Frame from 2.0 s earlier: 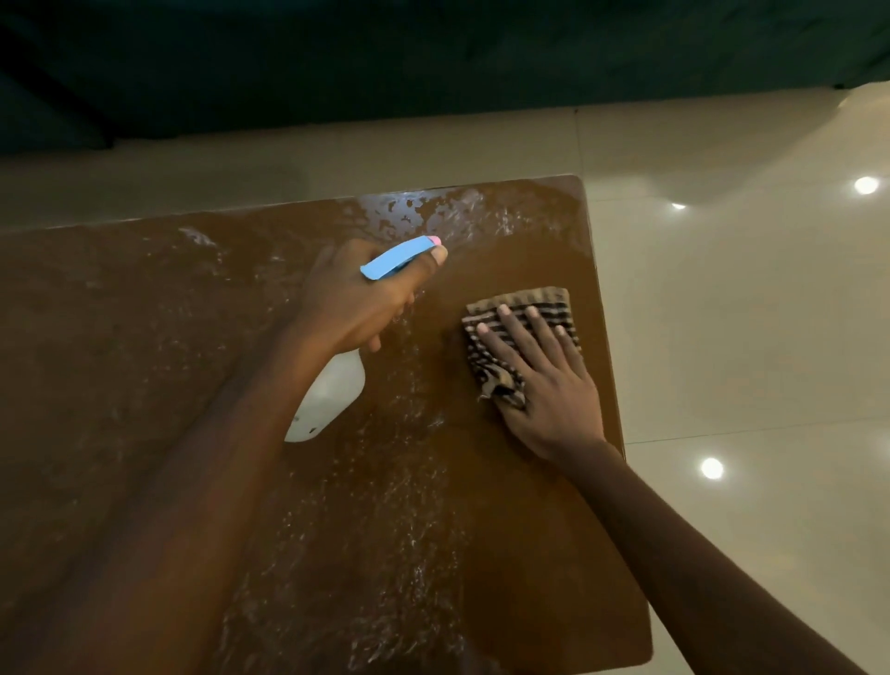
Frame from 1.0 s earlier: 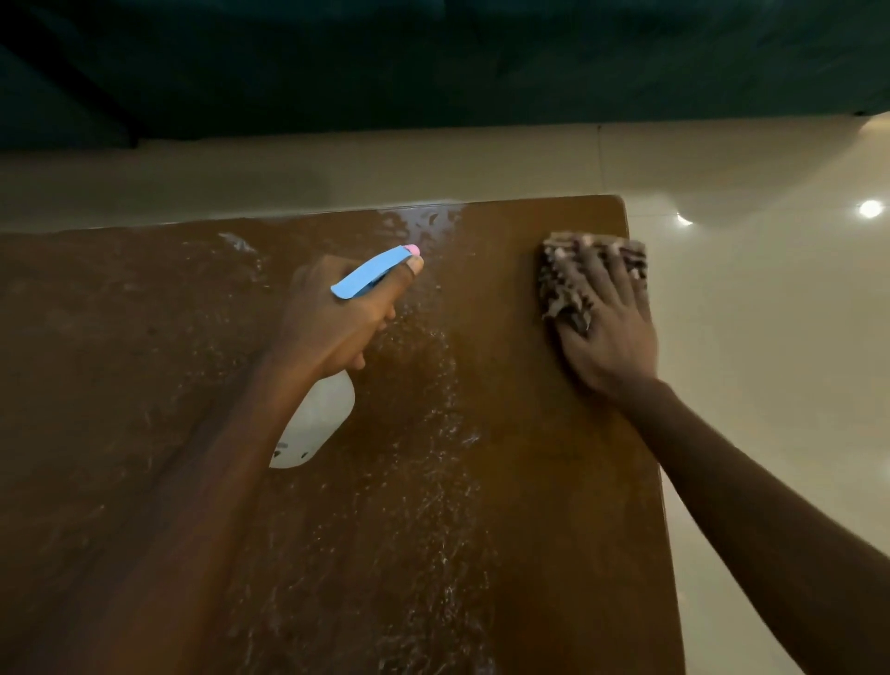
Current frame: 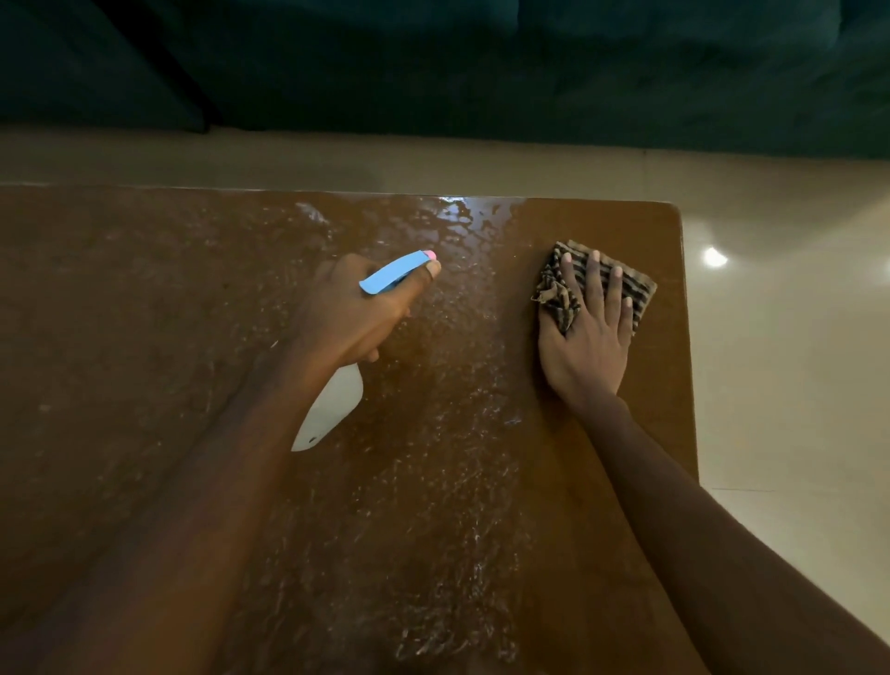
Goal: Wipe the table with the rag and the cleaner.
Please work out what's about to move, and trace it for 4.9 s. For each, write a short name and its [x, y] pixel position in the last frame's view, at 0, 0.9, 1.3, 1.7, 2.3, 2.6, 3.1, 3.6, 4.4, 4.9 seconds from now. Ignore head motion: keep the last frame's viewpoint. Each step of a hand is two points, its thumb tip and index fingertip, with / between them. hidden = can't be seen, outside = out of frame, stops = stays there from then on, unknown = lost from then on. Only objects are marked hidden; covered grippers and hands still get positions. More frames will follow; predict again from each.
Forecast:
white spray bottle with blue head: [337, 394] [168, 373] [140, 375] [167, 406] [197, 508] [177, 540] [156, 549] [156, 522] outside outside
brown and black striped rag: [592, 291] [474, 301] [356, 233] [486, 315] [497, 345] [426, 446] [399, 408] [447, 339] [545, 521] [365, 547]
left hand: [431, 256]/[404, 300] [246, 225]/[243, 279] [221, 231]/[218, 280] [276, 278]/[267, 318] [330, 405]/[298, 417] [301, 411]/[281, 441] [269, 403]/[258, 439] [258, 379]/[253, 416] [343, 597]/[299, 596] [246, 610]/[226, 614]
right hand: [542, 305]/[570, 255] [449, 337]/[452, 276] [314, 265]/[324, 207] [449, 342]/[463, 286] [439, 351]/[474, 304] [404, 500]/[398, 433] [355, 447]/[365, 383] [390, 352]/[423, 302] [517, 537]/[548, 479] [315, 594]/[327, 523]

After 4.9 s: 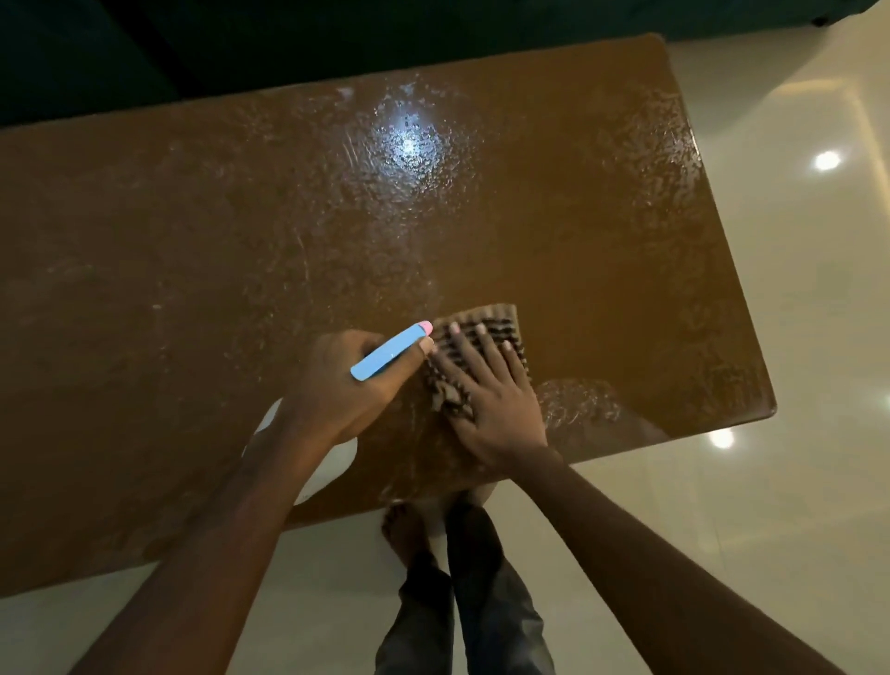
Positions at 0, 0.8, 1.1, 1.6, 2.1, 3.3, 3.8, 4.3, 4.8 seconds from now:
white spray bottle with blue head: [335, 458] [349, 505] [382, 531] [360, 582] [303, 632] [180, 639] [151, 590] [200, 471] [173, 422]
brown and black striped rag: [476, 355] [525, 426] [660, 409] [568, 418] [562, 410] [405, 475] [368, 440] [482, 357] [345, 328]
left hand: [429, 344]/[401, 375] [452, 400]/[424, 420] [487, 430]/[454, 443] [460, 465]/[424, 489] [383, 503]/[364, 539] [247, 495]/[245, 526] [236, 449]/[233, 484] [295, 343]/[284, 378] [242, 269]/[244, 320]
right hand: [443, 403]/[438, 345] [501, 475]/[494, 417] [622, 433]/[637, 380] [540, 450]/[546, 391] [518, 430]/[539, 378] [385, 529]/[377, 468] [342, 488]/[337, 425] [446, 378]/[471, 328] [310, 374]/[312, 314]

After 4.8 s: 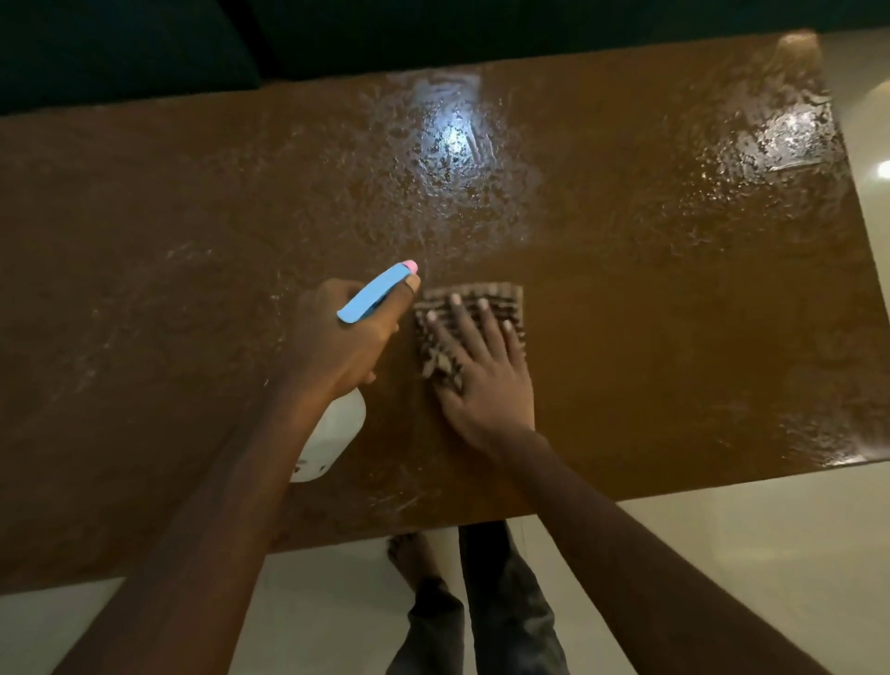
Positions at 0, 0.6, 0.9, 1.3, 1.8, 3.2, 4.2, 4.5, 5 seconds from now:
white spray bottle with blue head: [337, 425] [361, 384] [368, 356] [349, 329] [321, 276] [289, 202] [250, 242] [225, 243] [157, 234]
brown and black striped rag: [470, 331] [491, 291] [552, 321] [593, 224] [503, 252] [407, 134] [474, 148] [462, 132] [408, 100]
left hand: [415, 270]/[397, 321] [418, 227]/[409, 282] [453, 218]/[426, 264] [430, 191]/[408, 240] [390, 132]/[376, 191] [328, 54]/[326, 124] [294, 90]/[298, 160] [263, 81]/[268, 151] [197, 77]/[206, 145]
right hand: [433, 376]/[435, 314] [452, 334]/[457, 273] [523, 358]/[526, 301] [547, 243]/[576, 200] [485, 299]/[479, 241] [373, 177]/[376, 126] [445, 179]/[453, 127] [422, 163]/[439, 114] [368, 127]/[384, 76]

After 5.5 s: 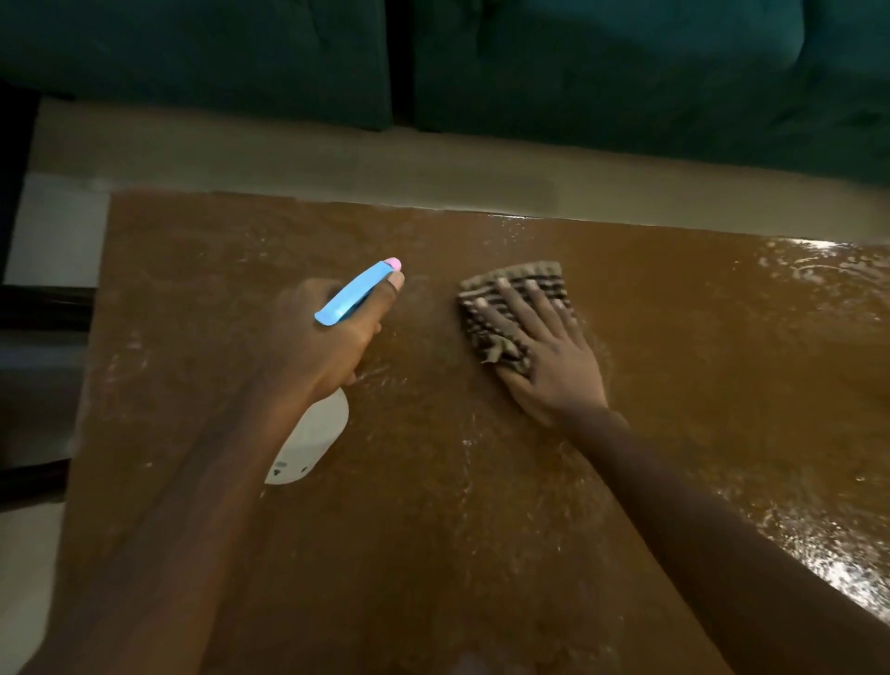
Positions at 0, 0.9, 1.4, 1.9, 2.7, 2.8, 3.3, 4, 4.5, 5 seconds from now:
white spray bottle with blue head: [317, 427] [354, 519] [350, 589] [363, 602] outside outside outside outside outside outside
brown and black striped rag: [515, 313] [634, 344] [582, 357] [672, 429] [641, 529] [640, 526] [508, 606] [522, 668] outside outside
left hand: [394, 267]/[377, 321] [481, 389]/[439, 422] [471, 441]/[423, 464] [468, 448]/[436, 482] [506, 602]/[452, 605] [496, 621]/[438, 621] outside outside outside outside
right hand: [490, 358]/[486, 299] [599, 362]/[617, 313] [527, 369]/[556, 321] [625, 451]/[653, 397] [605, 546]/[618, 490] [600, 539]/[624, 486] [478, 653]/[480, 588] outside/[497, 650] outside/[457, 653] outside/[551, 664]

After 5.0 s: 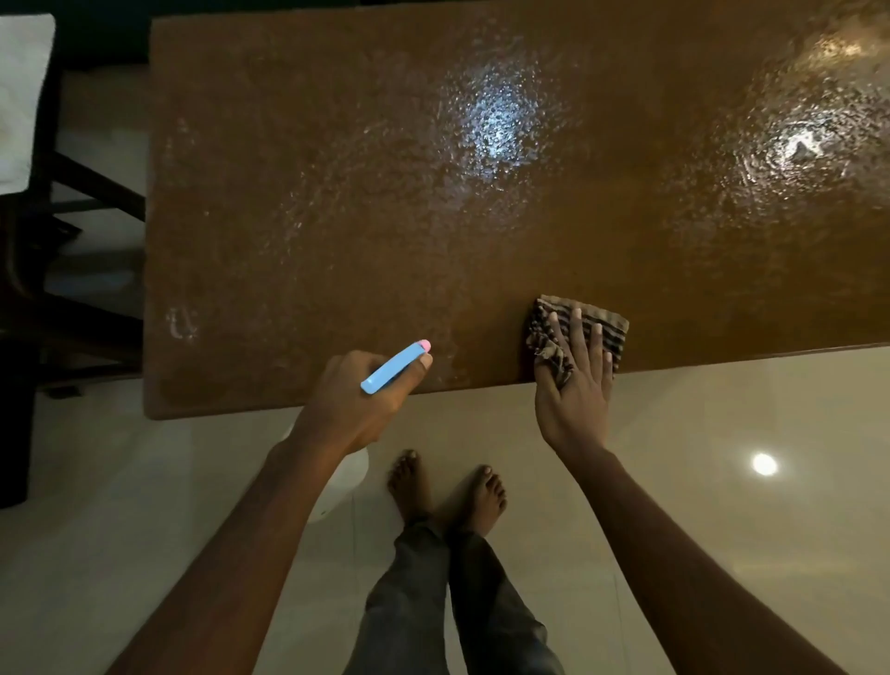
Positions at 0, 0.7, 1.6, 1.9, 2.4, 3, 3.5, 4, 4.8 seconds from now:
white spray bottle with blue head: [346, 473] [245, 422] [188, 341] [221, 301] [241, 234] [253, 188] [260, 151] [233, 131] [212, 96]
brown and black striped rag: [576, 338] [415, 322] [412, 325] [467, 307] [477, 182] [485, 149] [444, 198] [439, 72] [373, 68]
left hand: [434, 353]/[398, 392] [319, 285]/[310, 334] [283, 214]/[274, 261] [321, 189]/[305, 236] [321, 113]/[310, 170] [322, 70]/[313, 130] [331, 31]/[318, 96] [298, 13]/[290, 78] outside/[273, 42]
right hand: [541, 360]/[556, 313] [373, 361]/[380, 304] [391, 369]/[390, 310] [433, 335]/[449, 287] [427, 201]/[461, 162] [450, 175]/[467, 136] [419, 239]/[422, 188] [395, 89]/[424, 56] [335, 91]/[352, 54]

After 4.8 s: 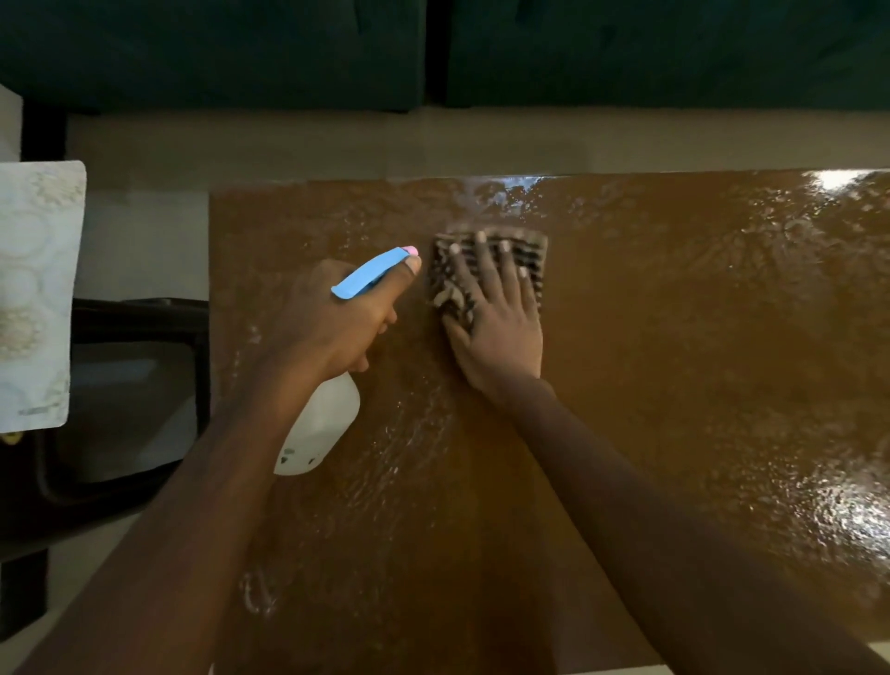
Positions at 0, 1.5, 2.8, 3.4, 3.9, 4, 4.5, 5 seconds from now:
white spray bottle with blue head: [327, 413] [188, 414] [52, 459] [28, 476] [75, 535] [83, 552] [3, 629] [41, 630]
brown and black striped rag: [489, 276] [445, 216] [232, 239] [287, 207] [404, 312] [400, 328] [285, 335] [416, 380]
left hand: [411, 247]/[395, 311] [257, 242]/[260, 292] [77, 268]/[102, 337] [69, 289]/[86, 348] [150, 371]/[169, 406] [161, 396]/[180, 421] [77, 444]/[92, 489] [112, 456]/[124, 494]
right hand: [443, 306]/[461, 248] [395, 243]/[423, 189] [201, 284]/[194, 228] [242, 241]/[256, 181] [377, 341]/[381, 285] [376, 352]/[382, 299] [238, 365]/[253, 307] [378, 408]/[402, 349]

